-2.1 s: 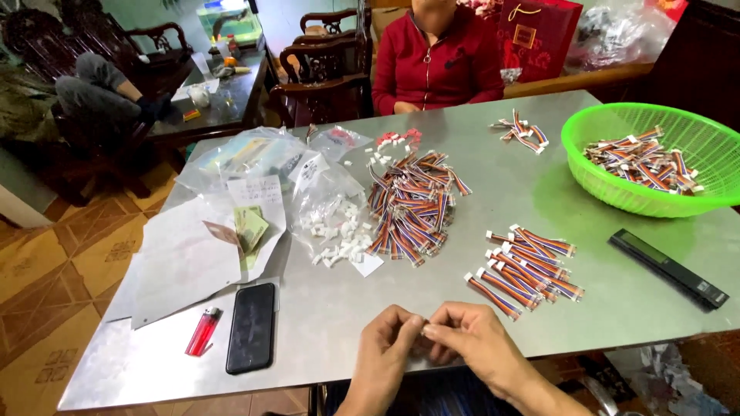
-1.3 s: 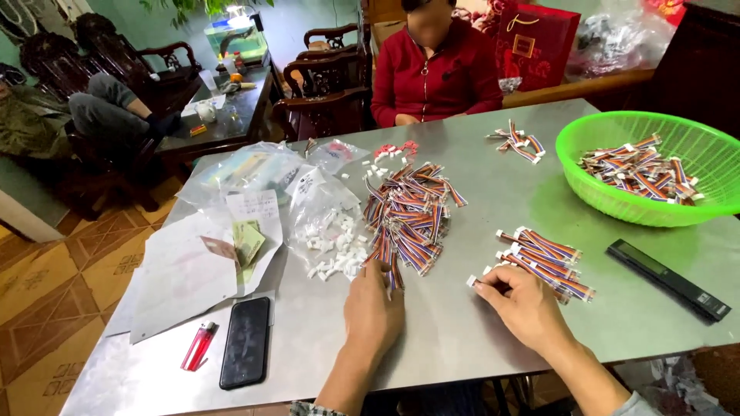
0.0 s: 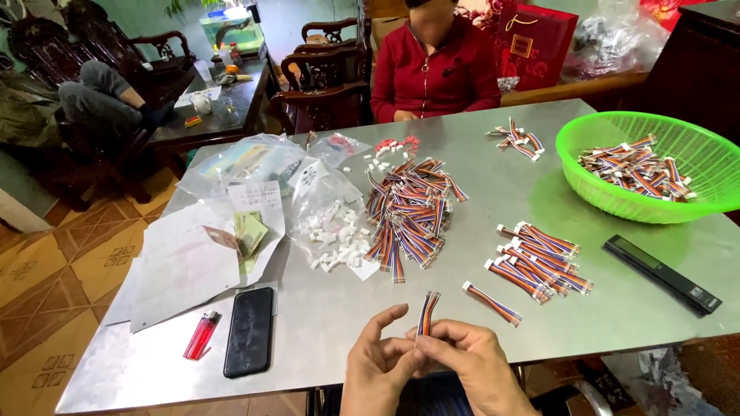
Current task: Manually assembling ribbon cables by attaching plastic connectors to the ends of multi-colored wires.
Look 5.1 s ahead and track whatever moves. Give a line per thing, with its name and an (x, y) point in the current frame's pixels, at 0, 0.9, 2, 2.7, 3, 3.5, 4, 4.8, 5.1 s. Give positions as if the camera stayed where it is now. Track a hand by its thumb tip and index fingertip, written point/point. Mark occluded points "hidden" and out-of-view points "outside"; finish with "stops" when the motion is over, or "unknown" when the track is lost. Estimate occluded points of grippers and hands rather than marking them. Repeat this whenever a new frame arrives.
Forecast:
multi-colored ribbon cable: (425, 318) (430, 376) (437, 323) (432, 335) (432, 336) (428, 340) (428, 340) (430, 337) (424, 335)
white plastic connector: hidden hidden (318, 265) (411, 328) (411, 331) (414, 337) (411, 336) stops
left hand: (425, 350)/(407, 307) (427, 344)/(423, 351) (318, 270)/(317, 271) (407, 324)/(413, 317) (407, 325)/(413, 321) (411, 331)/(416, 329) stops
right hand: (418, 341)/(414, 349) (412, 352)/(436, 372) (428, 325)/(431, 335) (427, 335)/(423, 343) (426, 336)/(424, 348) (426, 337)/(435, 358) (423, 339)/(424, 356) (420, 340)/(425, 352) (422, 337)/(425, 344)

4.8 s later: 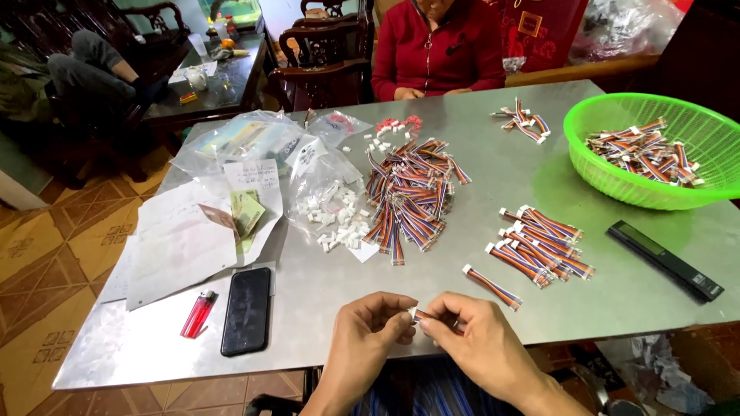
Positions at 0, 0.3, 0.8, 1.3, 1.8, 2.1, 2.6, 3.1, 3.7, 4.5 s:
multi-colored ribbon cable: (432, 320) (426, 317) (425, 319) (423, 318) (422, 318) (470, 288) (503, 276) (505, 291) stops
multi-colored ribbon cable: hidden hidden hidden hidden hidden hidden (386, 235) (383, 255) (406, 277) (420, 309)
multi-colored ribbon cable: hidden hidden hidden hidden hidden hidden (407, 239) (416, 265) stops
white plastic connector: (413, 314) (412, 313) (416, 313) (415, 311) (417, 310) (448, 279) (480, 268) stops
left hand: (411, 313)/(418, 308) (409, 314)/(416, 309) (414, 310)/(416, 326) (411, 307)/(414, 324) (410, 306)/(410, 327) (417, 275)/(400, 269) (382, 270)/(385, 268) (372, 268)/(377, 257) (402, 301)/(386, 279) (420, 336)/(401, 302)
right hand: (421, 322)/(425, 334) (423, 320)/(426, 327) (417, 321)/(418, 335) (414, 320)/(416, 335) (416, 320)/(424, 338) (448, 286)/(458, 299) (484, 278)/(489, 280) (432, 298)/(431, 280) (405, 299)/(404, 294) (411, 319)/(417, 329)

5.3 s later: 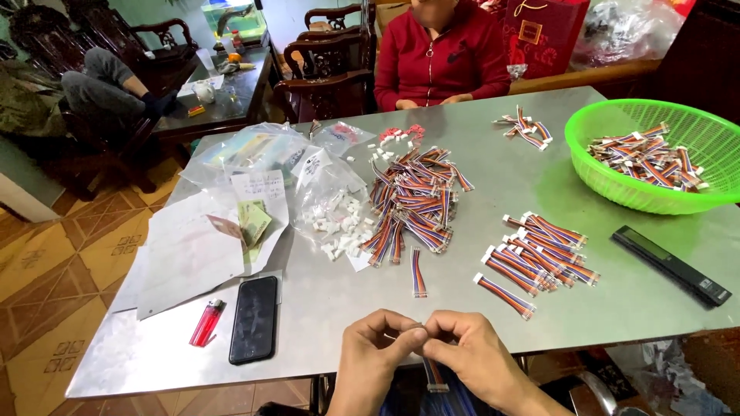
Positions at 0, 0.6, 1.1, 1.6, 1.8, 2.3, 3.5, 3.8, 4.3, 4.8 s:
multi-colored ribbon cable: (430, 364) (422, 323) (436, 312) (435, 314) (434, 322) (433, 317) (433, 323) stops
white plastic connector: hidden hidden (325, 255) (380, 289) (410, 307) (413, 314) (413, 318) stops
left hand: (425, 332)/(418, 334) (419, 313)/(413, 312) (334, 255)/(326, 254) (362, 296)/(364, 286) (404, 309)/(397, 304) (407, 319)/(410, 320) (410, 314)/(415, 310) (412, 319)/(417, 313) (413, 324)/(420, 316) (413, 325)/(417, 318)
right hand: (421, 343)/(433, 357) (418, 321)/(417, 328) (430, 313)/(432, 325) (426, 314)/(427, 325) (422, 317)/(418, 324) (426, 317)/(419, 322) (426, 321)/(423, 331) (427, 323)/(432, 342) (423, 329)/(428, 340) (423, 327)/(426, 338)

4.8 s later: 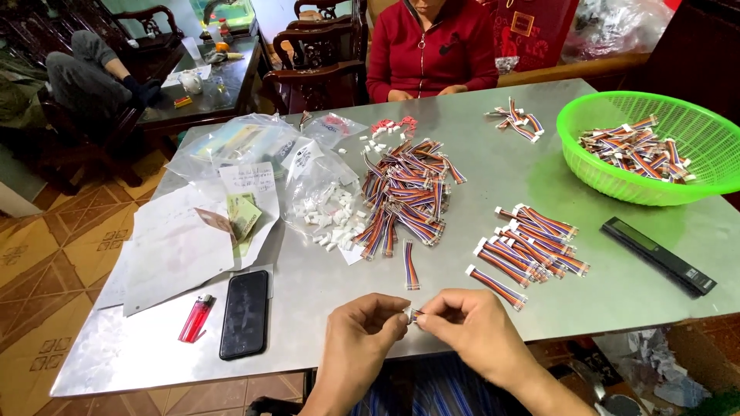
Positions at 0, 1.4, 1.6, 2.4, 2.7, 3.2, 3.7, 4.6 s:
multi-colored ribbon cable: (422, 318) (421, 318) (420, 318) (419, 319) (414, 324) (422, 320) (490, 278) (493, 282)
multi-colored ribbon cable: (410, 265) (410, 265) (410, 265) (410, 265) (410, 265) (410, 265) (412, 263) (425, 307)
white plastic connector: (409, 314) (408, 313) (408, 315) (412, 311) (408, 317) (442, 290) (468, 269) (467, 267)
left hand: (407, 316)/(411, 310) (407, 314)/(413, 309) (407, 313)/(413, 311) (409, 308)/(412, 324) (403, 307)/(406, 322) (417, 304)/(419, 322) (401, 280)/(397, 273) (426, 333)/(406, 314)
right hand: (417, 318)/(420, 329) (414, 321)/(418, 327) (412, 320)/(416, 325) (414, 319)/(414, 334) (410, 316)/(414, 327) (422, 319)/(427, 328) (480, 282)/(485, 272) (413, 316)/(419, 328)

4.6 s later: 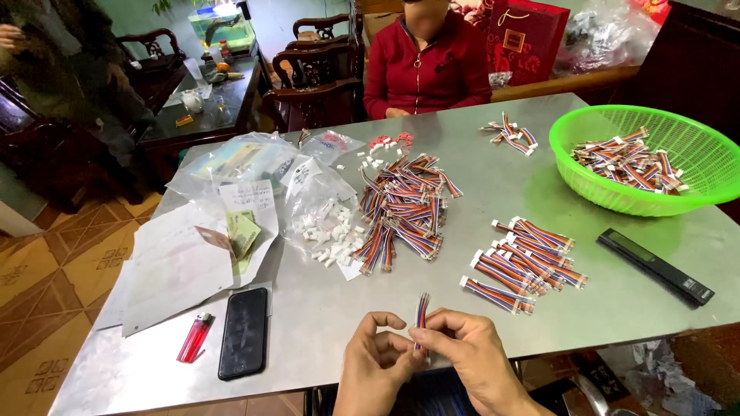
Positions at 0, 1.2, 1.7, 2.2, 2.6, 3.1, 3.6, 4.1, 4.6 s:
multi-colored ribbon cable: (422, 322) (410, 330) (435, 315) (428, 319) (428, 326) (422, 335) (422, 336) (425, 344) (424, 343)
white plastic connector: hidden hidden (323, 260) (384, 317) (403, 325) (401, 325) (404, 331) (409, 338) (409, 338)
left hand: (424, 349)/(404, 330) (408, 319)/(403, 332) (333, 264)/(327, 266) (384, 320)/(387, 318) (399, 323)/(402, 322) (394, 321)/(405, 315) (398, 325)/(411, 321) (405, 340)/(412, 327) (404, 337)/(414, 332)
right hand: (411, 332)/(417, 344) (410, 333)/(408, 339) (430, 317)/(429, 328) (420, 321)/(415, 321) (421, 325)/(417, 333) (416, 334)/(414, 345) (419, 334)/(423, 352) (421, 343)/(425, 358) (416, 342)/(418, 349)

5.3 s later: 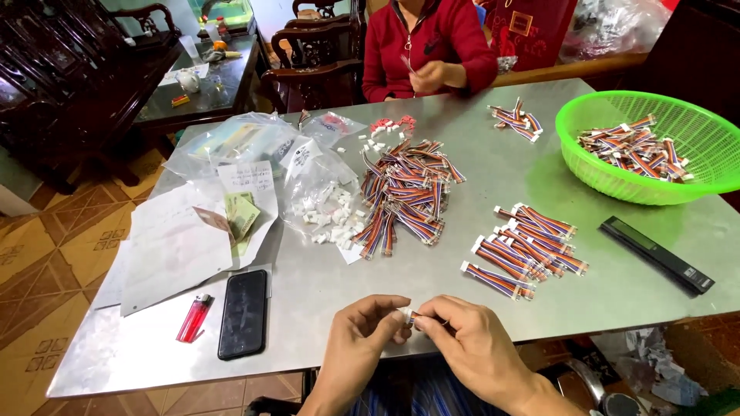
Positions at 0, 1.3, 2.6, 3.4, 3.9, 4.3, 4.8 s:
multi-colored ribbon cable: (425, 321) (424, 323) (447, 302) (434, 307) (430, 308) (431, 310) (454, 291)
multi-colored ribbon cable: hidden hidden (377, 229) (412, 295) (415, 297) (415, 299) (405, 286)
white plastic connector: (407, 314) (409, 313) (428, 294) (415, 300) (414, 303) (415, 307) (434, 285)
left hand: (401, 312)/(412, 305) (406, 309)/(406, 330) (390, 245)/(377, 249) (410, 297)/(413, 312) (400, 307)/(416, 308) (400, 315)/(418, 313) (399, 307)/(408, 297)
right hand: (417, 319)/(419, 330) (409, 328)/(416, 336) (431, 302)/(433, 315) (418, 310)/(421, 319) (422, 307)/(421, 319) (426, 309)/(435, 324) (438, 294)/(436, 298)

